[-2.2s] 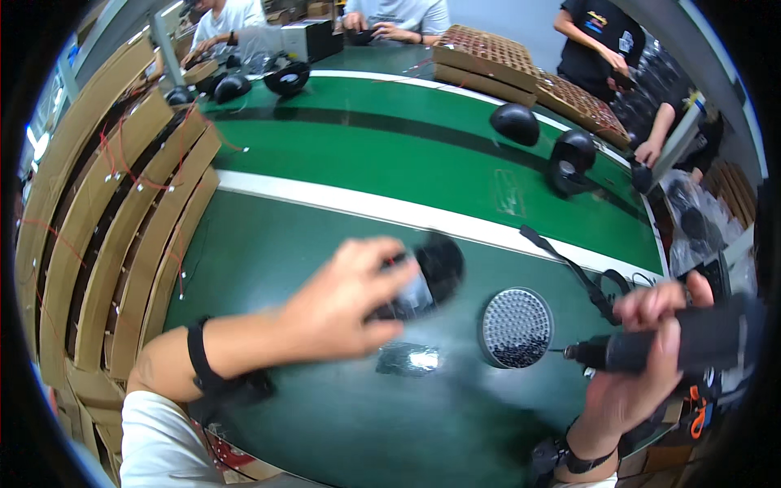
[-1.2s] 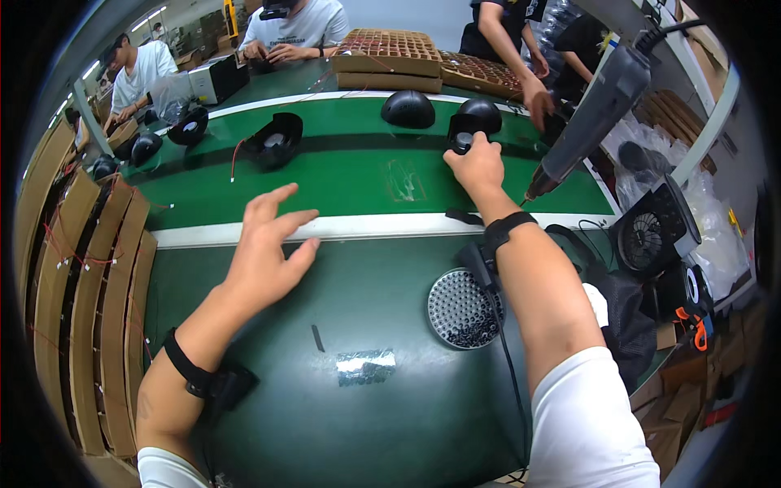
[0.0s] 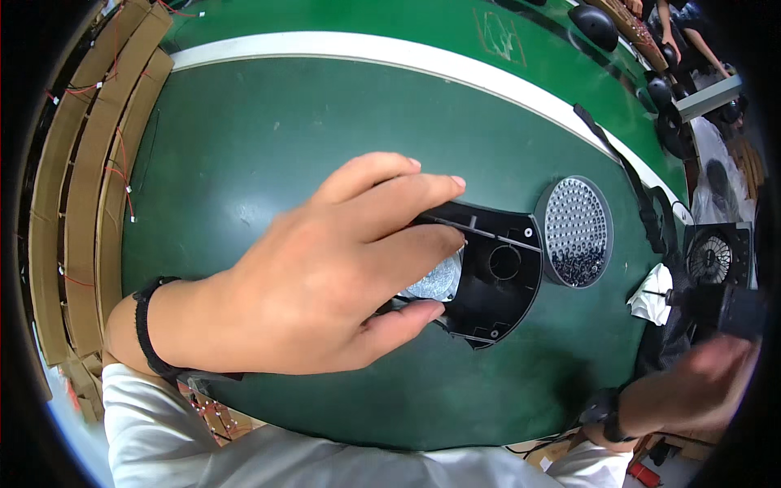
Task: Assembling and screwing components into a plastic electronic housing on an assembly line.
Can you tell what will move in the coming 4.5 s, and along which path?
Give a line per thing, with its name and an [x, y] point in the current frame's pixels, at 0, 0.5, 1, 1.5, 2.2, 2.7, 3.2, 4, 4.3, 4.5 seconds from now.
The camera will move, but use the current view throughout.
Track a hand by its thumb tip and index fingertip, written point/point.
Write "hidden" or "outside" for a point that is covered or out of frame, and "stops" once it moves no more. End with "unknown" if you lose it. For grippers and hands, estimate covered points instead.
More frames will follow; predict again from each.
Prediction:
black plastic speaker housing: [442, 268] [454, 263] [476, 250] [491, 254] [485, 242] [437, 253] hidden hidden hidden hidden
dark electric screwdriver: [727, 252] [716, 278] [709, 268] [708, 220] [709, 205] [705, 256] [688, 329] [683, 321] [692, 314] [695, 310]
left hand: [420, 308]/[448, 249] [423, 310]/[444, 254] [400, 305]/[423, 237] [398, 304]/[424, 231] [392, 293]/[418, 218] [414, 286]/[466, 231] unknown

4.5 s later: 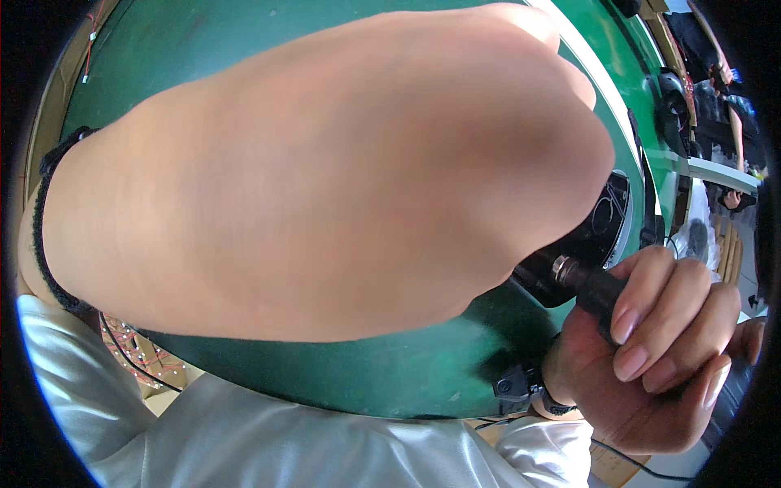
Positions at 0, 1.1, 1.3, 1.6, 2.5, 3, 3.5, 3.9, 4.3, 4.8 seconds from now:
black plastic speaker housing: hidden hidden [537, 212] [500, 163] [409, 136] [388, 135] [390, 147] [443, 170] [479, 189] [523, 194]
dark electric screwdriver: [665, 342] [682, 372] [704, 355] [711, 318] [709, 289] [715, 262] [713, 253] [692, 239] [695, 249] [703, 278]
right hand: [715, 358]/[670, 372] [687, 381]/[735, 340] unknown

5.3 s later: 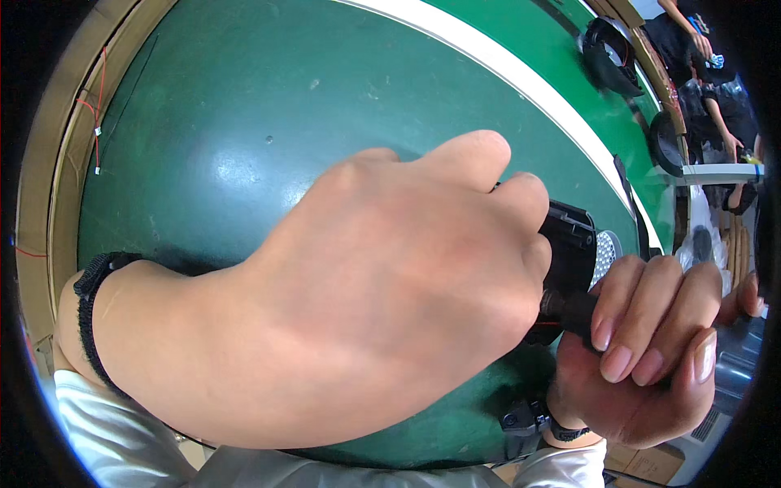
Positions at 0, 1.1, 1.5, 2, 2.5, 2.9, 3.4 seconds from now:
black plastic speaker housing: [543, 262] [487, 253] [486, 241] outside outside hidden hidden
black plastic speaker housing: [665, 143] [665, 143] [665, 143] [665, 143] [665, 143] [665, 143] [655, 111]
dark electric screwdriver: [665, 342] hidden [721, 399] hidden hidden hidden hidden
left hand: [451, 283]/[511, 249] [422, 302]/[488, 231] [432, 309]/[527, 218] outside outside [606, 72]/[631, 64] [604, 77]/[608, 55]

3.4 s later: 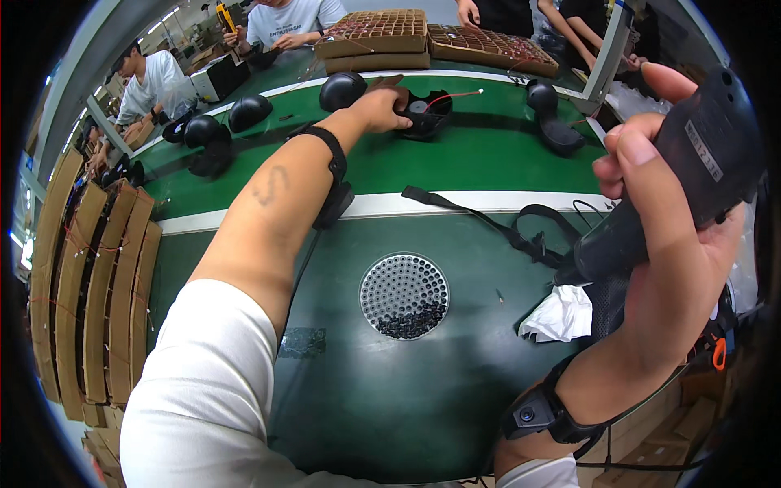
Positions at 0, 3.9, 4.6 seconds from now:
black plastic speaker housing: [423, 115] [307, 324] [336, 345]
left hand: [407, 123]/[394, 106] [284, 381]/[278, 354] [297, 389]/[301, 338]

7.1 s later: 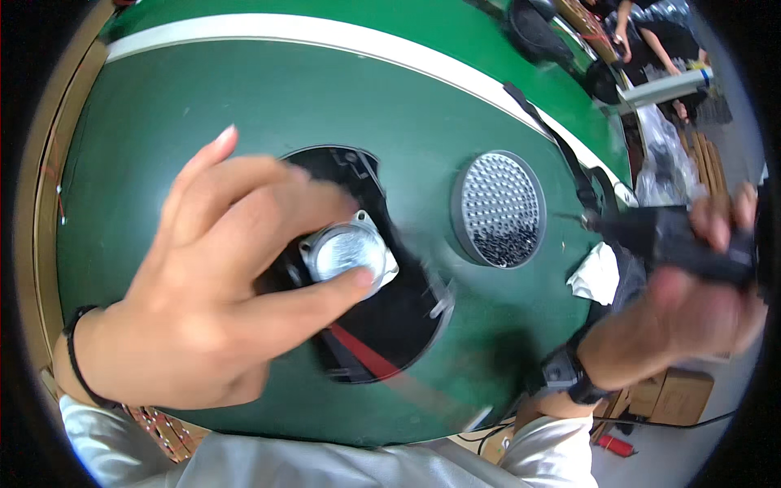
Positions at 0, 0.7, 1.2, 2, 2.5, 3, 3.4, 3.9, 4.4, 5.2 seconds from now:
black plastic speaker housing: [351, 262] [379, 245] [379, 234] [333, 240] [251, 238] [246, 238] [254, 239] [252, 255] [259, 235] outside
dark electric screwdriver: [683, 238] [659, 180] [659, 179] [671, 205] [647, 231] [599, 271] [543, 309] [546, 332] [528, 359] [732, 266]
left hand: [254, 317]/[327, 276] [291, 341]/[340, 251] [296, 320]/[335, 240] [296, 302]/[335, 245] [308, 305]/[344, 249] [315, 292]/[351, 246] [319, 287]/[353, 245] [322, 281]/[356, 247] [319, 303]/[354, 242] outside

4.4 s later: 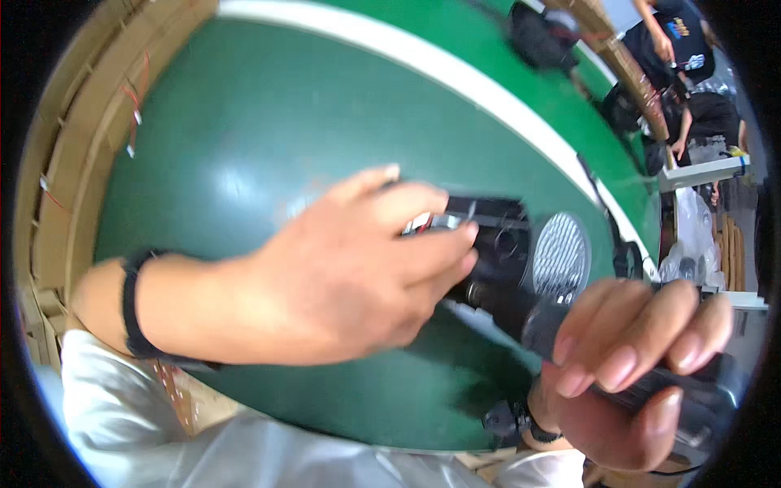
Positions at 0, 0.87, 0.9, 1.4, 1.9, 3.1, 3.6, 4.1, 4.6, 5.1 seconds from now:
black plastic speaker housing: [454, 244] outside outside outside outside outside hidden hidden hidden hidden
black plastic speaker housing: [541, 39] [541, 39] [541, 39] [527, 27] [552, 166] [426, 280] [449, 286] [474, 291] [485, 289] [485, 286]
dark electric screwdriver: [610, 354] [725, 337] [726, 337] [725, 337] [708, 290] [684, 263] [662, 338] [635, 394] [618, 383] [609, 374]
left hand: [403, 309]/[456, 264] outside outside [451, 13]/[504, 26] [432, 182]/[512, 94] [385, 321]/[442, 281] [399, 318]/[449, 273] [415, 310]/[449, 292] [441, 297]/[448, 294] [449, 305]/[449, 293]

